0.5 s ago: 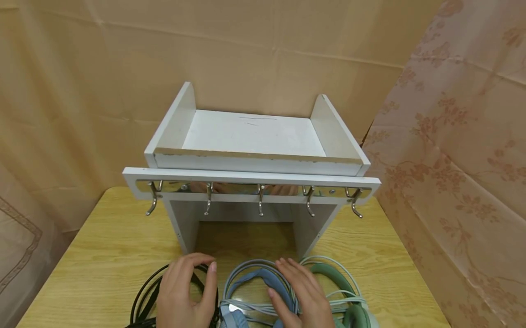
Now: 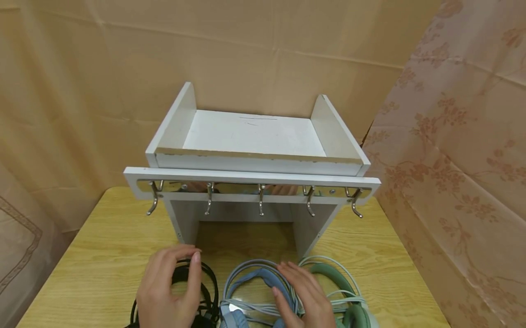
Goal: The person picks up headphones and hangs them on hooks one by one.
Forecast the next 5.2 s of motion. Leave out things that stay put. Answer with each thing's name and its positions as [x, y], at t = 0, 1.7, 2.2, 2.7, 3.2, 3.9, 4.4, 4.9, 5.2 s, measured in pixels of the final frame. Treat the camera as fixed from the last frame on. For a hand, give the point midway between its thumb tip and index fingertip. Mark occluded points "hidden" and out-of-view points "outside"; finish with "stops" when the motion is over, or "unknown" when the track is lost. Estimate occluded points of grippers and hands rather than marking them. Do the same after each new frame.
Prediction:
right hand: [276, 281] [273, 285] [276, 296] [270, 286] [271, 284] [267, 287] [265, 288] [259, 293] [241, 305]

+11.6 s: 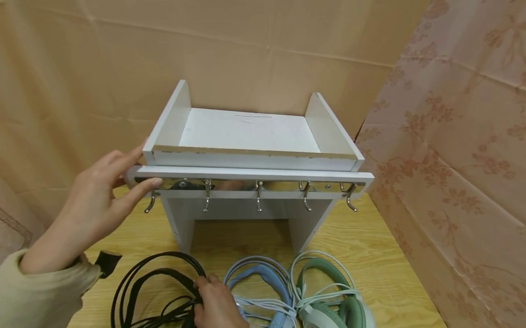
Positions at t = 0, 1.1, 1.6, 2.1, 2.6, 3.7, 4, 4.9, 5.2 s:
black headset with microphone: [161, 305] [159, 295] [159, 289] [159, 283] [158, 279] [158, 272] [159, 268] [164, 259] [164, 258]
right hand: [194, 298] [198, 285] [197, 282] [197, 278] [197, 275] [199, 264] [200, 263] [202, 253] [203, 254]

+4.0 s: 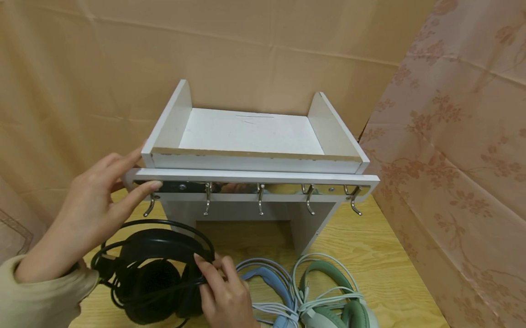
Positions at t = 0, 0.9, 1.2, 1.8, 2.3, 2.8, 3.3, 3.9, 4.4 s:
black headset with microphone: [159, 272] [163, 263] [163, 262] [162, 262] [162, 259] [160, 257] [158, 254] [155, 253] [154, 252]
right hand: [200, 267] [203, 257] [203, 258] [205, 252] [207, 248] [206, 248] [200, 249] stops

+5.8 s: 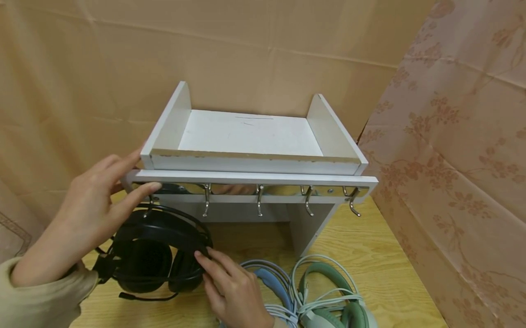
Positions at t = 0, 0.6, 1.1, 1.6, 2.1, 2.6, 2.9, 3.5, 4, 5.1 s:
light blue headphones: [266, 303] [266, 303] [266, 303] [266, 303] [266, 303] [266, 303] [266, 303] [266, 303] [253, 304] [251, 306]
right hand: [200, 265] [205, 272] [219, 279] [230, 281] [248, 280] [256, 282] [262, 284] [274, 291] [279, 295] [277, 299]

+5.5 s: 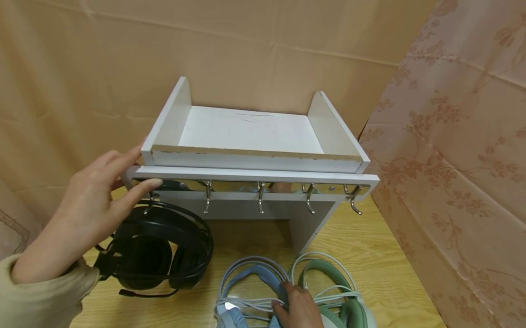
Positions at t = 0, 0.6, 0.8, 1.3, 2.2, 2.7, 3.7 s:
right hand: [276, 295] [273, 289] [273, 286] [273, 285] [276, 287] [276, 289] [282, 281]

